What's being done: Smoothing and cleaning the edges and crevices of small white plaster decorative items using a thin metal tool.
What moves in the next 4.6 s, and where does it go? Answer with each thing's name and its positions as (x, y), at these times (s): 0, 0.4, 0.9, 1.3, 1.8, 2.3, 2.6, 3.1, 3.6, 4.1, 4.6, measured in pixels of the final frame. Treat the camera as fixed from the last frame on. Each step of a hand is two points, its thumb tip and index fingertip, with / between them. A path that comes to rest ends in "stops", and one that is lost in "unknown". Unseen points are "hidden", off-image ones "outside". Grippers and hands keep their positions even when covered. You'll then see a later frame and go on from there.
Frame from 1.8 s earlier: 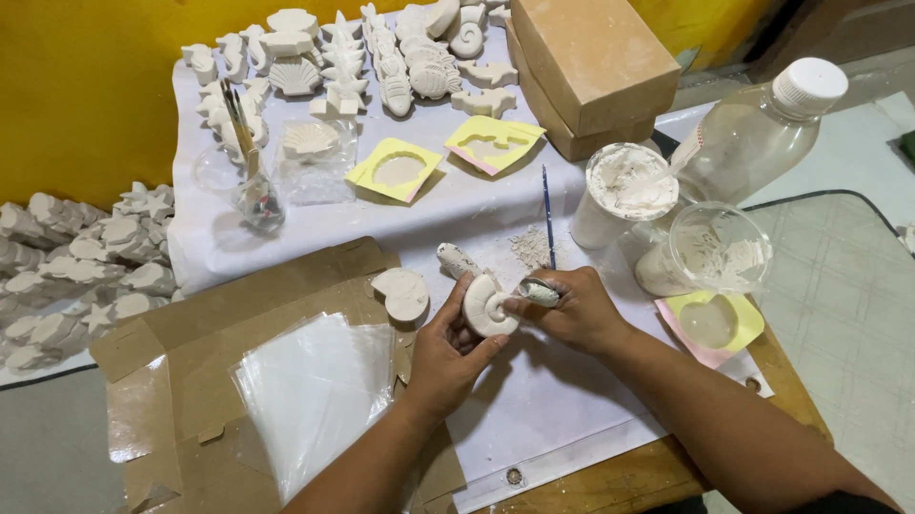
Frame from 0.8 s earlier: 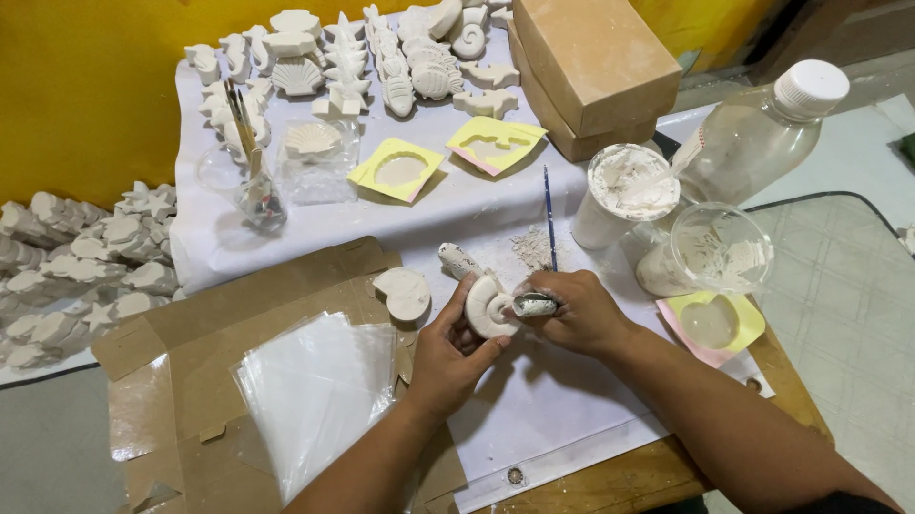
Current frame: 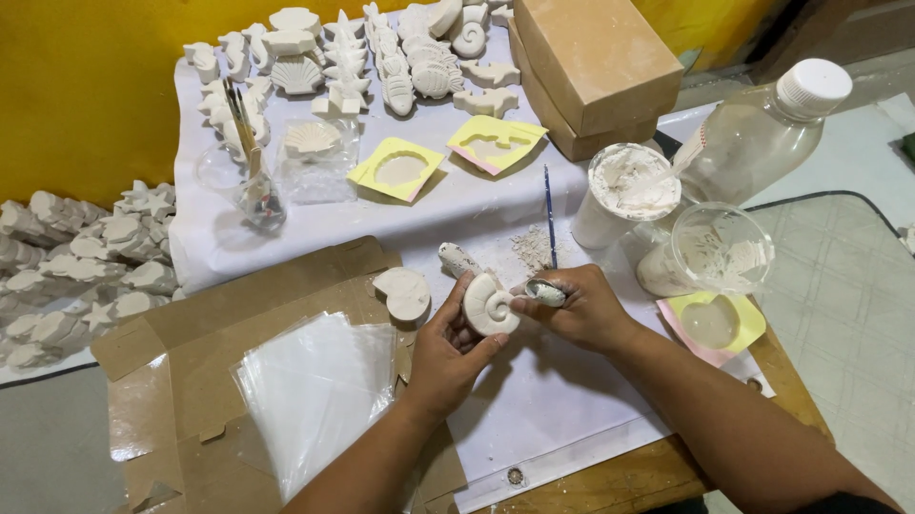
plaster-stained metal cutter: (543, 293) (542, 293) (543, 293) (542, 292) (556, 276) (549, 284) (553, 281) (544, 287) (537, 296) stops
right hand: (515, 301)/(532, 310) (514, 305)/(527, 308) (518, 302)/(532, 308) (515, 302)/(528, 304) (526, 285)/(544, 297) (517, 290)/(532, 304) (518, 279)/(531, 297) (511, 289)/(517, 290) (509, 297)/(514, 305) stops

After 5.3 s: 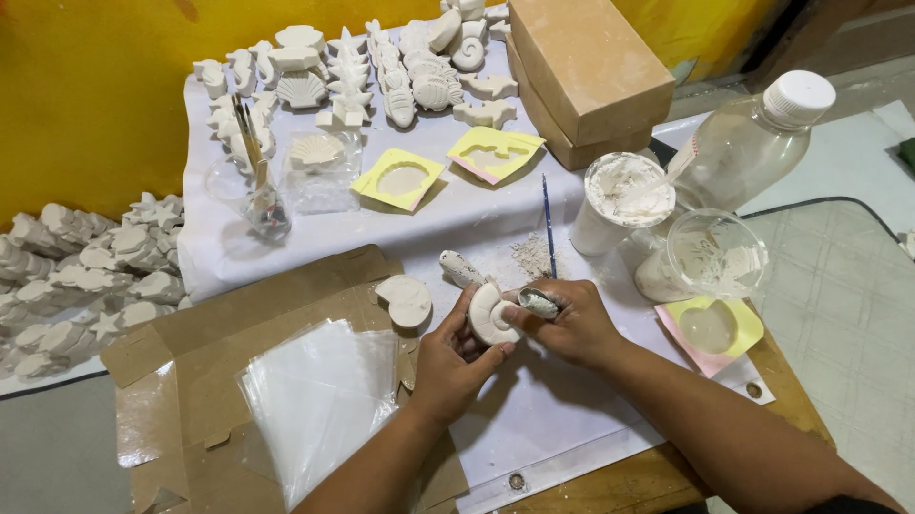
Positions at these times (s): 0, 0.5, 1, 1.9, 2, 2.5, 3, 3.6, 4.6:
white plaster spiral shell: (493, 314) (495, 316) (494, 316) (497, 318) (498, 317) (487, 307) (468, 299) (473, 301) (476, 299)
plaster-stained metal cutter: (538, 303) (537, 299) (537, 298) (546, 308) (554, 300) (559, 280) (504, 283) stops
thin blue paintbrush: (549, 230) (549, 230) (549, 230) (549, 230) (549, 230) (549, 230) (549, 230) (595, 260) (592, 338)
left hand: (512, 348)/(473, 286) (510, 350)/(475, 290) (510, 350)/(474, 287) (510, 352)/(479, 288) (510, 351)/(477, 287) (498, 339)/(460, 279) (476, 321)/(446, 278) (477, 321)/(462, 286) (483, 323)/(461, 284)
right hand: (510, 310)/(525, 318) (510, 298)/(529, 322) (505, 307)/(534, 323) (520, 311)/(522, 305) (532, 292)/(532, 293) (539, 282)/(548, 287) (544, 259)/(555, 243) (559, 277)/(567, 277) (529, 317)/(527, 324)

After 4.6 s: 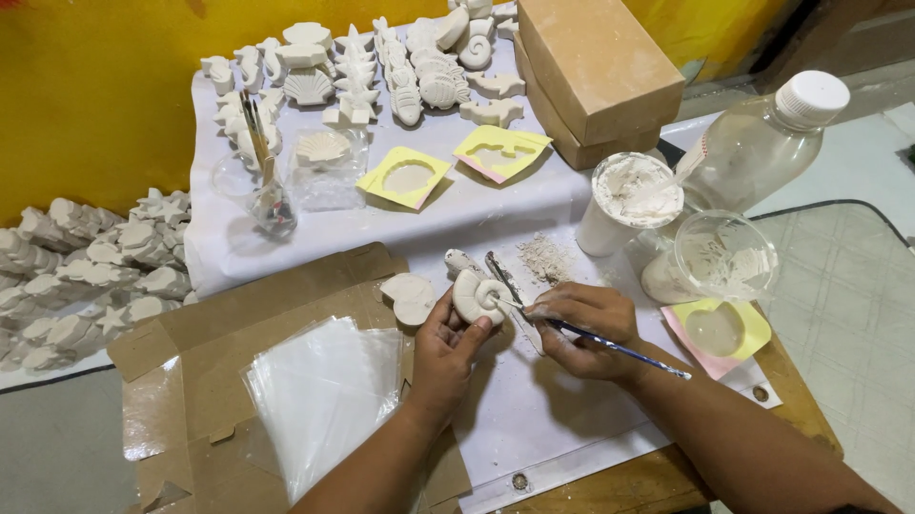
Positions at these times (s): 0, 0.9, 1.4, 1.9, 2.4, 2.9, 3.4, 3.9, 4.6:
thin blue paintbrush: (598, 338) (601, 326) (599, 323) (600, 340) (603, 334) (597, 330) (598, 328) (600, 329) (605, 321)
right hand: (534, 317)/(532, 323) (537, 308)/(535, 308) (535, 307)/(533, 315) (535, 310)/(533, 309) (541, 310)/(539, 303) (534, 312)/(534, 312) (535, 312)/(539, 309) (536, 310)/(536, 305) (537, 299)/(539, 297)

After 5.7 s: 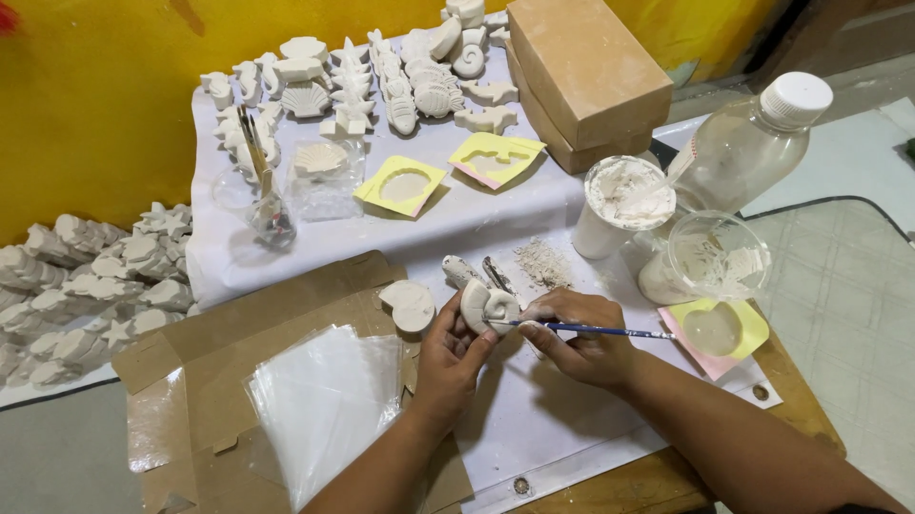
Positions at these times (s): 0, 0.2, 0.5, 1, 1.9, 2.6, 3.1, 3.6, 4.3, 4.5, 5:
thin blue paintbrush: (586, 328) (603, 312) (589, 331) (590, 325) (597, 323) (598, 321) (590, 323) (596, 310) (594, 316) (609, 310) (610, 321)
right hand: (526, 329)/(523, 319) (543, 306)/(550, 314) (531, 322)/(536, 319) (531, 317)/(532, 315) (537, 321)/(531, 313) (540, 311)/(542, 317) (535, 314)/(538, 317) (532, 308)/(538, 328) (532, 320)/(529, 319) (546, 304)/(541, 291) (547, 310)/(541, 300)

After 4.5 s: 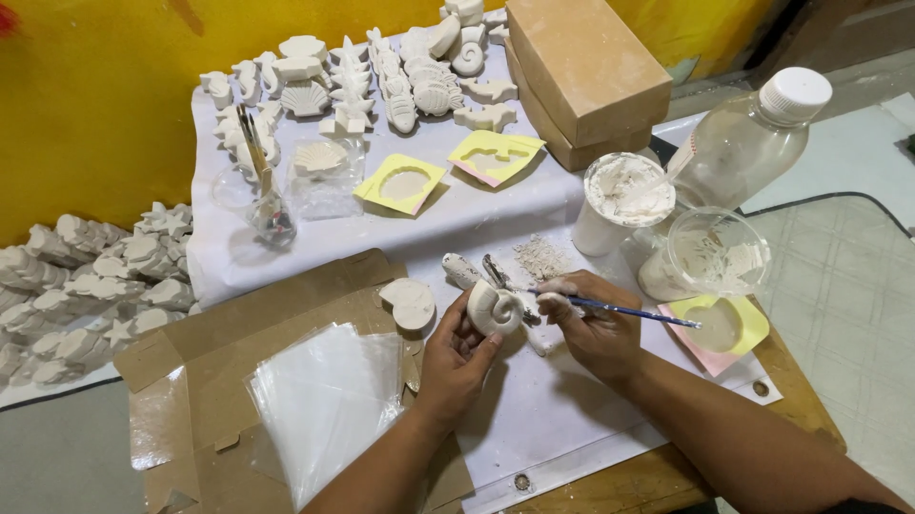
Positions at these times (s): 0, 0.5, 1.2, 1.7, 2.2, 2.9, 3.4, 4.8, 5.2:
white plaster spiral shell: (495, 310) (498, 309) (504, 315) (491, 306) (485, 299) (476, 303) stops
thin blue paintbrush: (608, 307) (609, 318) (603, 333) (543, 242) (546, 228) (546, 209) (547, 199) (629, 260) (611, 337)
left hand: (501, 337)/(479, 288) (502, 335)/(482, 288) (503, 338)/(488, 297) (476, 318)/(467, 284) (475, 321)/(458, 280) (479, 321)/(453, 279) (477, 320)/(454, 278) (465, 314)/(459, 281) (467, 319)/(457, 282)
right hand: (545, 301)/(540, 289) (546, 307)/(540, 298) (536, 319)/(531, 310) (549, 271)/(569, 290) (563, 269)/(542, 253) (554, 270)/(539, 283) (549, 273)/(534, 286) (542, 285)/(539, 288) (529, 299)/(523, 311)

